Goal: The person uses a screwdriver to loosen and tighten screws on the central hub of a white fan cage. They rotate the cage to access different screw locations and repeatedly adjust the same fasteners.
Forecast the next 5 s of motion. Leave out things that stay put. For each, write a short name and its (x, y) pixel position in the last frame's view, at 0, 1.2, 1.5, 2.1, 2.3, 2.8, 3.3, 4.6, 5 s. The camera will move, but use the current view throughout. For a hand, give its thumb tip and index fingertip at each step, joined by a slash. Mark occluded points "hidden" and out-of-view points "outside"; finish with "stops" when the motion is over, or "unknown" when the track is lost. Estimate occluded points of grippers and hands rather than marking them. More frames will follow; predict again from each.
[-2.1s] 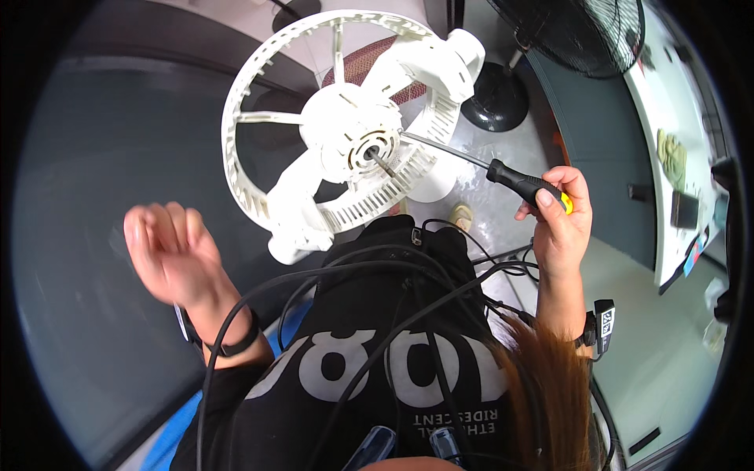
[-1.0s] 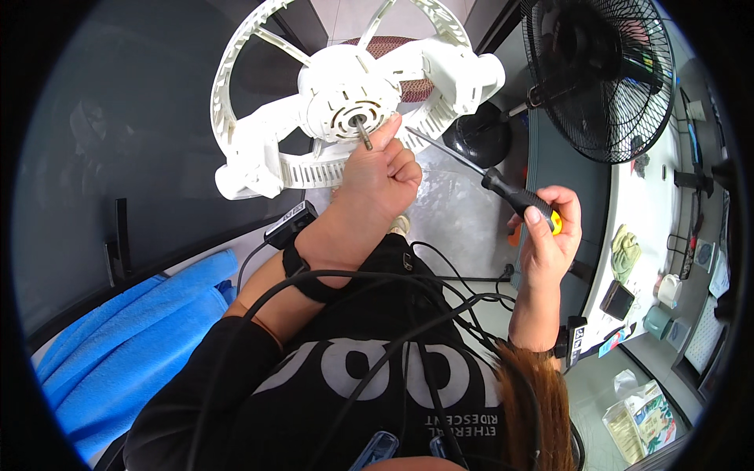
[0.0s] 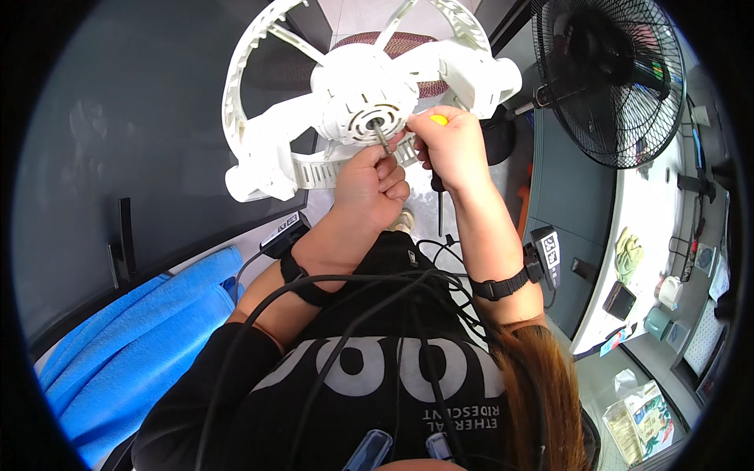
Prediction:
black and yellow screwdriver: (438, 180) (452, 126) (437, 175) (447, 140) (462, 156) (474, 198) (406, 132) stops
small metal screw: (408, 127) (419, 124) (417, 119) (398, 164) hidden hidden hidden hidden hidden
left hand: (387, 144)/(397, 137) (395, 121)/(415, 119) (392, 121)/(418, 122) (391, 124)/(417, 126) (406, 145)/(418, 158) (276, 72)/(270, 25) (291, 66)/(282, 55) (296, 50)/(282, 44) (294, 52)/(280, 45)
right hand: (408, 119)/(412, 133) (422, 121)/(427, 126) (419, 113)/(417, 128) (423, 141)/(428, 148) (428, 142)/(438, 149) (352, 120)/(416, 101) (361, 133)/(419, 110) (360, 131)/(419, 109) (356, 128)/(417, 109)

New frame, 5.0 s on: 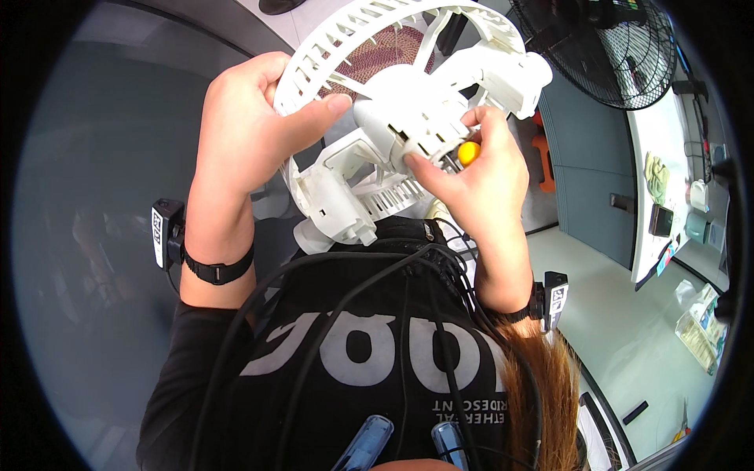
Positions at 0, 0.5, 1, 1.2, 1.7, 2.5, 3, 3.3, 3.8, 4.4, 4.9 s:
white fan cage with motor hub: (410, 115) (411, 122) (417, 123) (419, 130) (411, 132) (411, 132) (408, 118) (403, 125) (415, 134) stops
black and yellow screwdriver: (469, 154) (554, 157) (558, 132) (479, 129) (476, 119) (473, 138) (469, 127) (463, 134) (481, 139) (496, 135) (544, 162)
left hand: (342, 106)/(313, 98) (369, 94)/(380, 77) (397, 87)/(397, 94) (380, 86)/(395, 77) (350, 79)/(369, 94) (378, 89)/(381, 76) (357, 82)/(369, 46) (376, 9)/(395, 28) (489, 47)/(469, 44) (452, 41)/(452, 52) (460, 37)/(456, 41)
right hand: (417, 158)/(468, 124) (508, 131)/(548, 116) (523, 106)/(561, 88) (410, 149)/(479, 97) (411, 132)/(464, 104) (417, 155)/(463, 112) (418, 142)/(462, 113) (408, 150)/(457, 110) (422, 150)/(468, 105) (465, 117)/(460, 123) (563, 114)/(559, 120)

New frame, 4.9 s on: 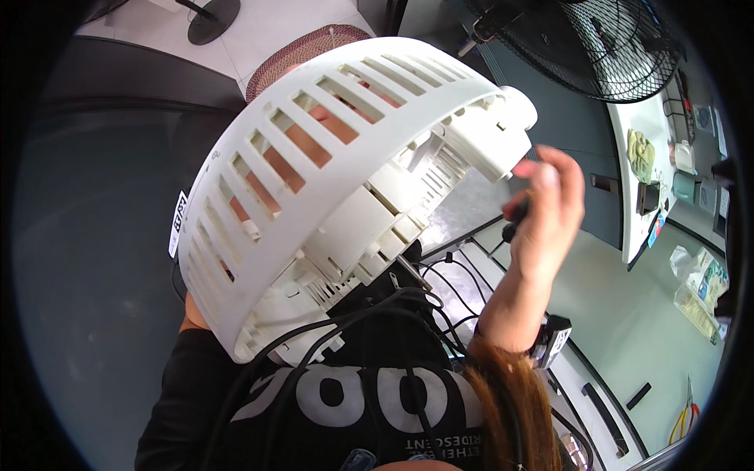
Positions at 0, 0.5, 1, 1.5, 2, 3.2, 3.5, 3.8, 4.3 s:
white fan cage with motor hub: (356, 203) (361, 203) (355, 188) (344, 190) (333, 174) (367, 209) (365, 214) (367, 210) (352, 192)
black and yellow screwdriver: (515, 220) (499, 211) (505, 183) (500, 147) (450, 225) (480, 273) (486, 290) (488, 283) (498, 245)
left hand: (384, 86)/(381, 84) (410, 121)/(400, 94) (188, 181)/(215, 179) (275, 314)/(260, 266) (218, 296)/(246, 289) (233, 279)/(242, 251) (247, 278)/(259, 253) (244, 275)/(255, 252) (217, 251)/(269, 252)
right hand: (538, 159)/(531, 153) (507, 136)/(506, 147) (497, 91)/(487, 106) (476, 71)/(467, 82) (412, 202)/(412, 205) (490, 251)/(454, 206) (509, 271)/(469, 218) (507, 269)/(474, 214) (518, 218)/(512, 227)

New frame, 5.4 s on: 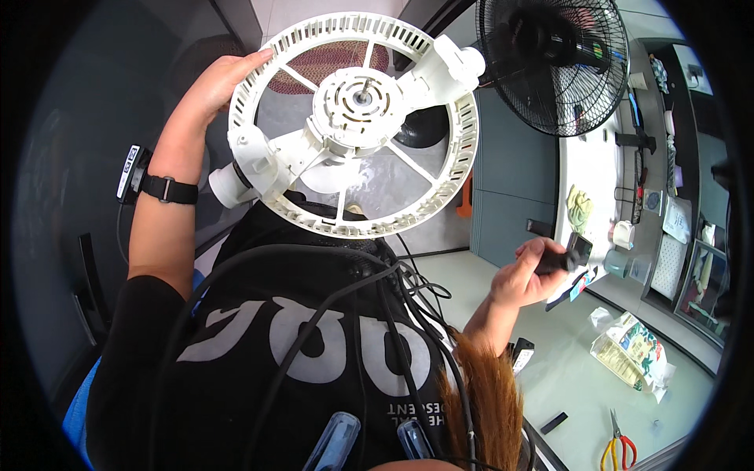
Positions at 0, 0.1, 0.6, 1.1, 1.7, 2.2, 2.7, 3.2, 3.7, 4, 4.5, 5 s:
white fan cage with motor hub: (356, 118) (354, 119) (351, 118) (351, 122) (356, 112) (344, 98) (345, 92) (335, 93) stops
black and yellow screwdriver: (563, 261) (473, 210) (523, 246) (506, 217) (441, 181) (397, 151) (382, 138) (553, 267) (580, 285) (470, 247) (388, 291) (370, 307)
left hand: (267, 53)/(266, 80) (266, 54)/(265, 81) (259, 54)/(260, 82) (253, 49)/(267, 74) (248, 41)/(256, 62) (262, 64)/(254, 51) (260, 93)/(245, 64) (107, 72)/(140, 72) (429, 140)/(482, 159) (475, 226)/(487, 199) (401, 283)/(431, 244) (372, 297)/(427, 270)
right hand: (511, 230)/(516, 231) (487, 229)/(495, 228) (495, 229)/(503, 232) (469, 213)/(475, 221) (415, 186)/(416, 185) (377, 148)/(379, 156) (365, 135)/(367, 142) (543, 256)/(541, 261) (566, 278)/(572, 280) (467, 268)/(488, 232) (414, 282)/(406, 276) (388, 289)/(381, 282)

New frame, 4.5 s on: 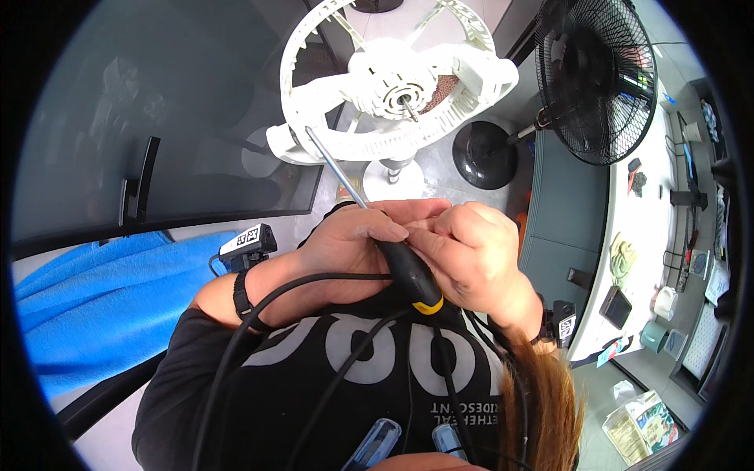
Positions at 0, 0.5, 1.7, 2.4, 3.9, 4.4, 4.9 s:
black and yellow screwdriver: (391, 245) (364, 246) (258, 47) (316, 65) (316, 66) (291, 31) (214, 161)
left hand: (401, 228)/(450, 217) (365, 224)/(433, 227) (272, 8)/(297, 11) (358, 25)/(376, 40) (348, 23)/(379, 44) outside/(324, 13) (211, 98)/(239, 66)
right hand: (421, 248)/(413, 234) (392, 242)/(384, 228) (409, 82)/(414, 80) (401, 84)/(409, 85) (402, 83)/(415, 86) (432, 95)/(448, 86) (355, 182)/(359, 161)

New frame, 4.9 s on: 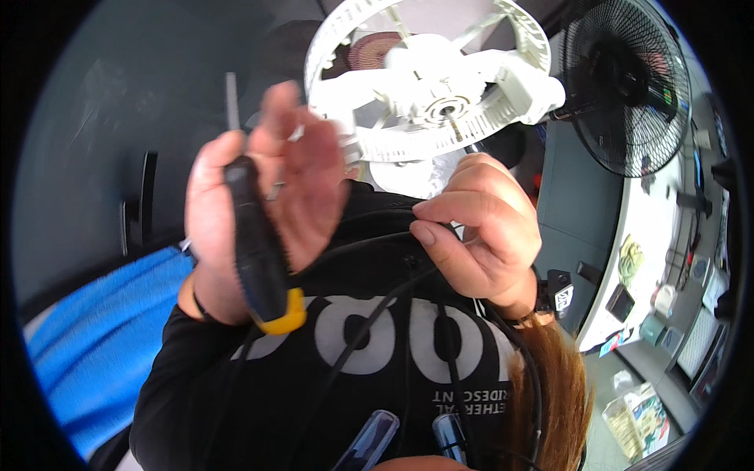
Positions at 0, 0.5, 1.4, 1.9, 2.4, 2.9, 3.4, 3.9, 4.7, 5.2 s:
white fan cage with motor hub: (429, 80) (429, 80) (429, 80) (429, 80) (415, 85) (421, 87) (409, 92) stops
black and yellow screwdriver: (251, 218) (335, 285) (250, 201) (243, 174) (238, 167) (227, 168) (216, 168) (318, 276) (278, 296) (197, 16)
small metal screw: (275, 191) (354, 256) (447, 106) (445, 103) hidden hidden hidden hidden hidden hidden
small metal screw: hidden hidden hidden hidden hidden hidden hidden (338, 260) (305, 254) (389, 159)
left hand: (230, 125)/(270, 83) (312, 214)/(419, 180) (231, 129)/(251, 129) (229, 107)/(246, 108) (223, 108)/(240, 106) unknown
right hand: (414, 223)/(426, 207) (385, 255)/(375, 243) (447, 107)/(449, 103) (445, 108)/(450, 106) (439, 100)/(445, 74) (444, 101)/(436, 82) (464, 115)/(450, 94) (370, 275)/(375, 263) (322, 262)/(321, 261) (398, 170)/(386, 159)

